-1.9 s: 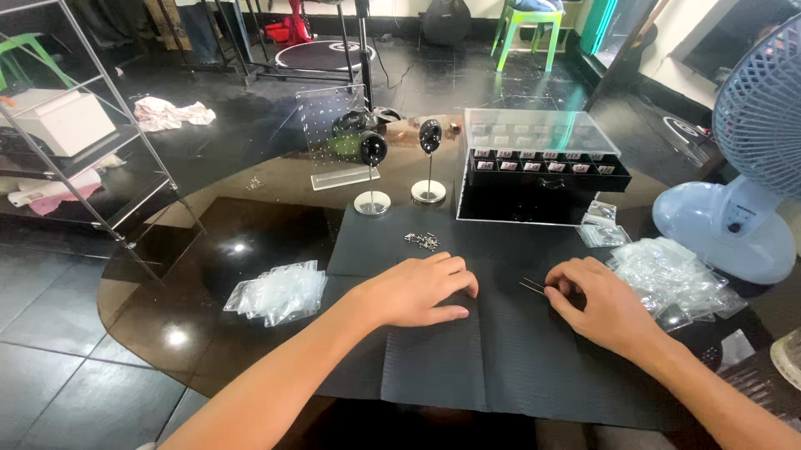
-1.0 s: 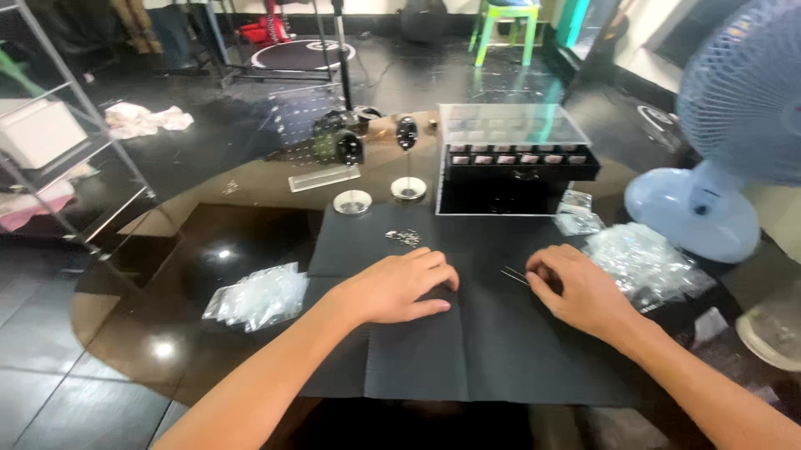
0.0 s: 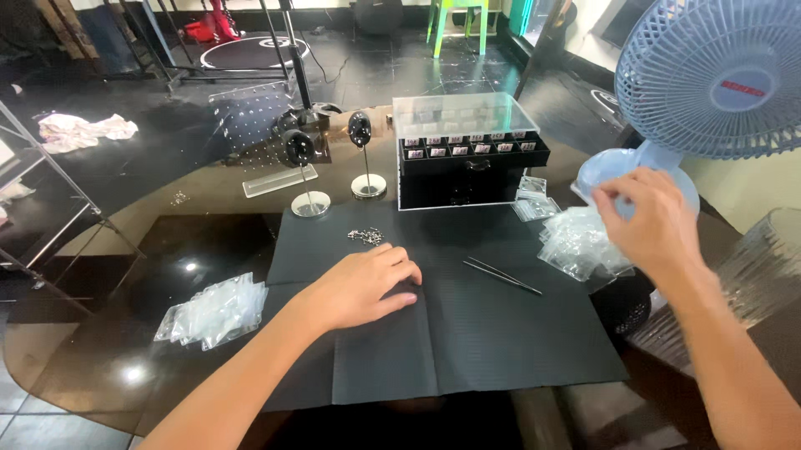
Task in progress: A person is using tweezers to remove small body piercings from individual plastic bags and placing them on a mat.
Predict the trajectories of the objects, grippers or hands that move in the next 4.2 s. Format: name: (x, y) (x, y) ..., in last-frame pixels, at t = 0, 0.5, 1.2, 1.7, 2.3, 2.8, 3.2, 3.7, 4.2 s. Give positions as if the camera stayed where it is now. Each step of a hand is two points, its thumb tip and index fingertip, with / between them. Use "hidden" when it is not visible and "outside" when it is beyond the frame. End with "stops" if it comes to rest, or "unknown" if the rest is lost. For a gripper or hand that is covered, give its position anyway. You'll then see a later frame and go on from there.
small clear plastic bag: (588, 191) (443, 252) (441, 279) (439, 295) (432, 257) (435, 273) (438, 270) (443, 275) (421, 243)
left hand: (412, 298)/(413, 287) (435, 237)/(446, 237) (442, 267)/(453, 247) (454, 272)/(436, 269) (445, 273)/(441, 235) (450, 278)/(449, 253) (452, 282)/(456, 245) (456, 288)/(461, 251) (426, 252)/(434, 223)
right hand: (597, 195)/(600, 201) (455, 257)/(454, 235) (462, 260)/(458, 265) (456, 276)/(452, 278) (455, 260)/(452, 260) (454, 270)/(456, 272) (455, 271)/(463, 272) (451, 275)/(465, 277) (510, 284)/(514, 272)

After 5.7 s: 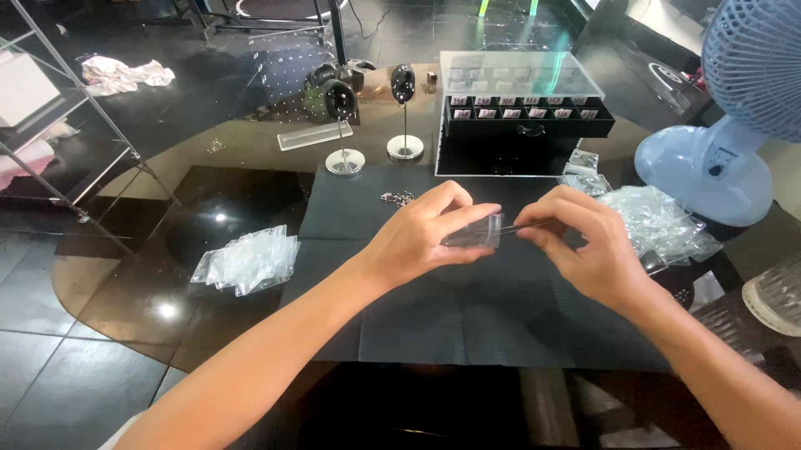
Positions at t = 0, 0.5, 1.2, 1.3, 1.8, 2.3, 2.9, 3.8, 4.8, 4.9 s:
metal tweezers: (516, 228) (516, 230) (519, 230) (515, 233) (519, 232) (528, 200) (428, 189) (593, 259) (615, 265) (615, 265)
small clear plastic bag: (473, 233) (475, 235) (476, 233) (475, 235) (477, 237) (444, 205) (401, 162) (421, 205) hidden hidden
small metal body piercing: hidden hidden hidden hidden hidden (480, 201) (409, 197) hidden hidden hidden
left hand: (488, 247)/(491, 209) (486, 249)/(494, 210) (486, 246)/(494, 209) (486, 247)/(494, 210) (490, 248)/(494, 216) (458, 220)/(468, 187) (416, 178)/(416, 139) (435, 225)/(436, 178) (454, 244)/(467, 214) (470, 233)/(459, 222)
right hand: (523, 228)/(518, 220) (515, 229)/(508, 223) (517, 229)/(514, 223) (512, 232)/(510, 228) (515, 232)/(510, 224) (549, 193)/(547, 194) (454, 188)/(452, 186) (588, 276)/(592, 274) (631, 205)/(627, 203) (619, 217)/(619, 204)

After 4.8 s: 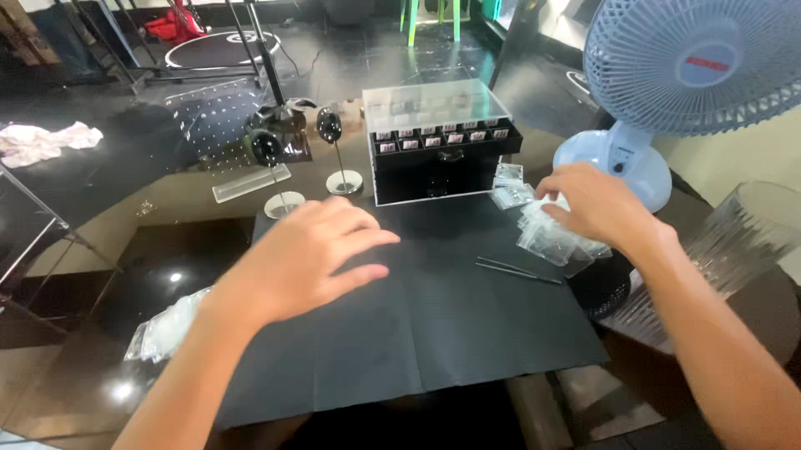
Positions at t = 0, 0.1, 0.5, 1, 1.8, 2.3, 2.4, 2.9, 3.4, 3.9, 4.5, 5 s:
metal tweezers: (518, 271) (518, 271) (518, 271) (518, 271) (518, 271) (518, 271) (518, 271) (518, 271) (518, 271) (518, 271) (492, 274) (431, 238)
small clear plastic bag: hidden hidden (540, 217) (540, 214) (392, 279) (403, 298) (397, 294) (397, 261) (398, 270) (392, 252) stops
left hand: (380, 273)/(391, 242) (400, 259)/(390, 248) (381, 276)/(377, 277) (388, 269)/(383, 272) (406, 265)/(406, 261) (419, 280)/(401, 270) (417, 272)/(397, 264) (410, 277)/(406, 237) (414, 281)/(415, 243) (404, 263)/(401, 235) (403, 259)/(397, 234) (400, 255)/(399, 228)
right hand: (545, 208)/(543, 206) (537, 220)/(536, 208) (530, 229)/(534, 220) (539, 204)/(531, 196) (410, 261)/(408, 271) (419, 269)/(416, 272) (414, 265)/(411, 267) (412, 260)/(414, 257) (409, 267)/(415, 256) (495, 247)/(499, 245) (514, 274)/(518, 275) (471, 241)/(468, 234)

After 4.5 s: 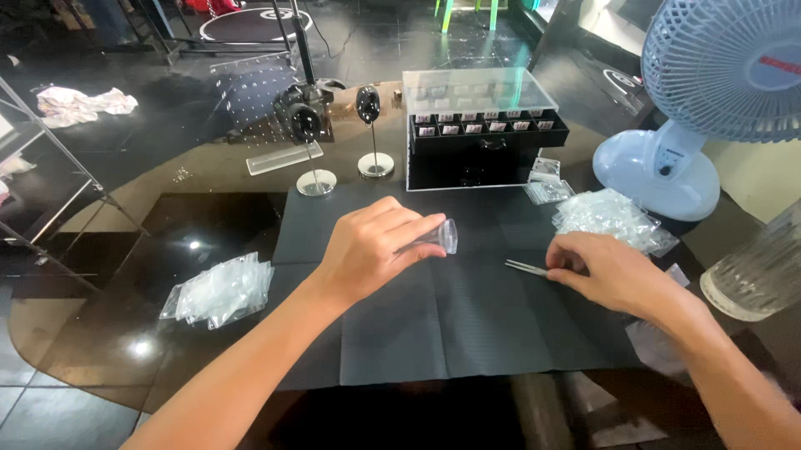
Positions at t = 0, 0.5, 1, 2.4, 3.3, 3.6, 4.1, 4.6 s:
metal tweezers: (538, 270) (494, 225) (487, 226) (472, 247) (470, 253) (473, 246) (449, 210) (414, 202)
small clear plastic bag: (432, 238) (431, 237) (428, 231) (441, 254) (439, 253) (439, 251) (373, 191) (374, 192)
small metal body piercing: hidden hidden hidden hidden hidden hidden (414, 219) (381, 218)
left hand: (444, 247)/(441, 222) (440, 244)/(443, 216) (440, 243)/(438, 208) (448, 271)/(455, 231) (441, 265)/(455, 230) (442, 266)/(455, 226) (388, 209)/(385, 165) (389, 207)/(385, 169)
right hand: (552, 273)/(555, 275) (516, 236)/(512, 228) (504, 232)/(492, 222) (476, 250)/(467, 243) (472, 257)/(465, 246) (477, 248)/(475, 240) (466, 210)/(463, 207) (428, 204)/(423, 199)

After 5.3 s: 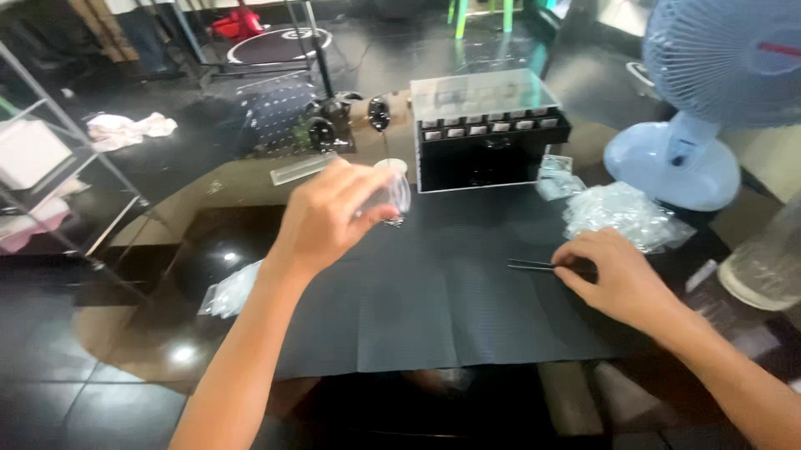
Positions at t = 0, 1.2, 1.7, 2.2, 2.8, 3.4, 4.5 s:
small clear plastic bag: hidden hidden hidden (605, 209) (618, 202) (549, 187) (453, 264)
left hand: (396, 209)/(397, 173) (433, 244)/(437, 230) (433, 262)/(432, 260) (429, 263)/(427, 264) (427, 263)/(425, 266) (437, 250)/(444, 241) (456, 258)/(459, 253)
right hand: (557, 272)/(556, 269) (590, 215)/(594, 206) (601, 226)/(600, 197) (614, 213)/(602, 199) (619, 201)/(616, 202) (562, 189)/(561, 182) (465, 261)/(461, 273)

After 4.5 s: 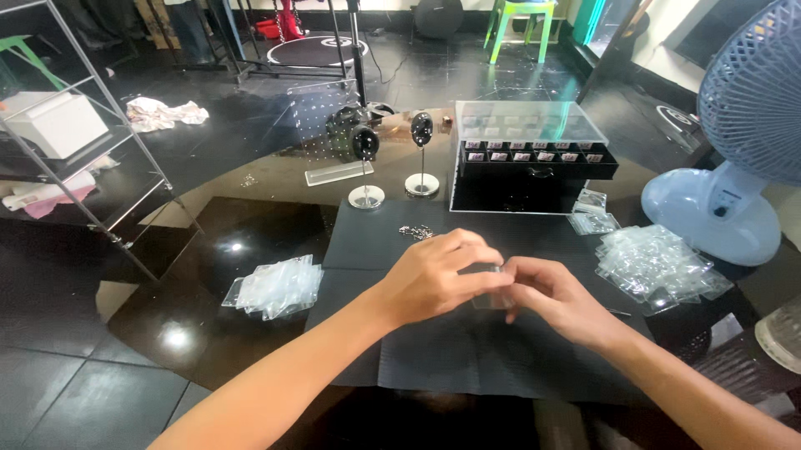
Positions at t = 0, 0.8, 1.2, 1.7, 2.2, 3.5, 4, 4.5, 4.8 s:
metal tweezers: (618, 312) (618, 312) (618, 312) (598, 302) (583, 295) (542, 275) (543, 267) stops
small clear plastic bag: (491, 290) (499, 290) (487, 279) (489, 269) (479, 260) (484, 275) stops
left hand: (496, 284)/(500, 280) (513, 309)/(493, 280) (502, 294)/(509, 263) (503, 282)/(506, 250) (492, 268)/(495, 244) (493, 288)/(502, 258) stops
right hand: (501, 288)/(496, 300) (504, 280)/(503, 289) (507, 284)/(506, 290) (523, 265)/(514, 274) (582, 301)/(589, 306) (528, 282)/(515, 274) (525, 278)/(518, 267) stops

